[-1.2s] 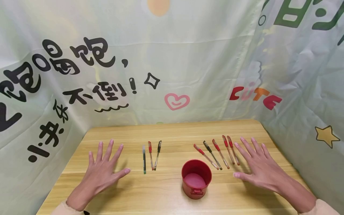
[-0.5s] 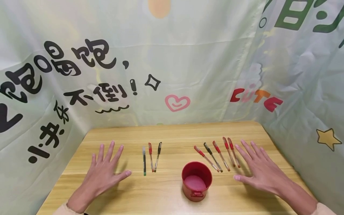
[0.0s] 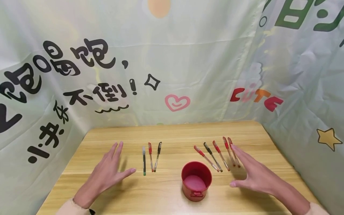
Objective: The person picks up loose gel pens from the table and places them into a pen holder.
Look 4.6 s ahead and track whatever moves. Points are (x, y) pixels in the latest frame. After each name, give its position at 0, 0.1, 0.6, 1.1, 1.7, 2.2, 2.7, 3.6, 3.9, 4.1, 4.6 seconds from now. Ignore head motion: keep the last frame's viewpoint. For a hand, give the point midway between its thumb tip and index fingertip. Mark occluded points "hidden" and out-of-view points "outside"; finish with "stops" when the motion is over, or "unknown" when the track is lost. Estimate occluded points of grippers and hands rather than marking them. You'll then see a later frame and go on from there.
dark green pen with translucent cap: (144, 161) (144, 161) (144, 161) (144, 161) (144, 162) (143, 161) (140, 162) (141, 162) (142, 159) (143, 154) (150, 150)
left hand: (130, 155) (131, 154) (137, 151) (141, 151) (143, 155) (144, 154) (144, 153) (146, 154) (150, 150) (151, 143) (157, 137)
right hand: (234, 165) (231, 167) (220, 177) (211, 180) (205, 180) (202, 181) (198, 182) (195, 180) stops

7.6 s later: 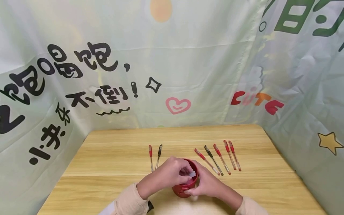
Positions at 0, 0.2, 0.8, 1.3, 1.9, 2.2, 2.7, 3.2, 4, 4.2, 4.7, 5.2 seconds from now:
red gel pen: (152, 159) (152, 159) (152, 159) (152, 159) (152, 159) (152, 159) (152, 159) (152, 159) (153, 162) (152, 161) (150, 161) (153, 149)
left hand: (195, 178) (194, 179) (195, 179) (195, 177) (188, 155) (177, 144) (165, 140) (156, 142) (152, 154) stops

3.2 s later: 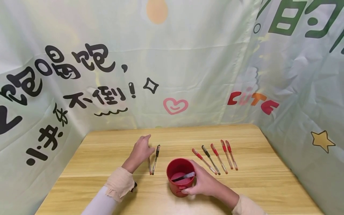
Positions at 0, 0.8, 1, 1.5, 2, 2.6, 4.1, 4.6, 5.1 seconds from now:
red gel pen: (149, 162) (149, 161) (149, 160) (146, 160) (149, 147) (150, 148) (165, 140) (173, 136) (180, 140)
left hand: (154, 142) (150, 154) (150, 154) (149, 152) (149, 152) (150, 154) (170, 140) (177, 138) (184, 144)

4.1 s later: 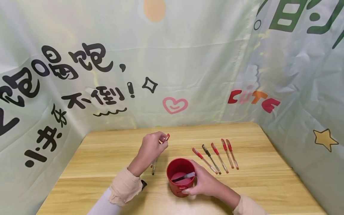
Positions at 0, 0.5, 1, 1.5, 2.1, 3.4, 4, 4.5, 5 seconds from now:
red gel pen: (164, 140) (172, 137) (179, 141) (186, 156) (189, 166) (191, 170) (186, 174) stops
left hand: (169, 140) (177, 138) (184, 144) (191, 159) (195, 168) (195, 170) (181, 146) (169, 139) (162, 142)

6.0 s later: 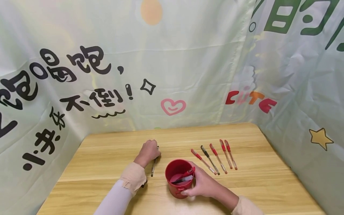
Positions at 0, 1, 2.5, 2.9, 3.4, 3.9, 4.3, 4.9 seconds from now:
black gel pen: (154, 162) (158, 149) (170, 142) (176, 140) (181, 146) (186, 156) (188, 160) (187, 161)
left hand: (159, 153) (159, 154) (176, 142) (181, 141) (189, 147) (194, 159) (195, 162) (194, 162)

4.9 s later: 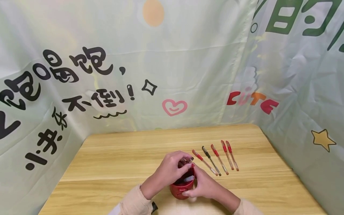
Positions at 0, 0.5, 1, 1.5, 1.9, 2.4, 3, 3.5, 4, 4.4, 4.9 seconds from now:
black gel pen: (189, 161) (189, 165) (189, 166) (184, 171) stops
left hand: (195, 163) (195, 167) (195, 167) (190, 160) (184, 158) (181, 170) (183, 177) stops
right hand: (185, 180) (185, 180) (185, 180) (184, 180) (185, 180) (185, 181) (185, 181) (186, 182) (195, 175) (204, 164) (221, 148)

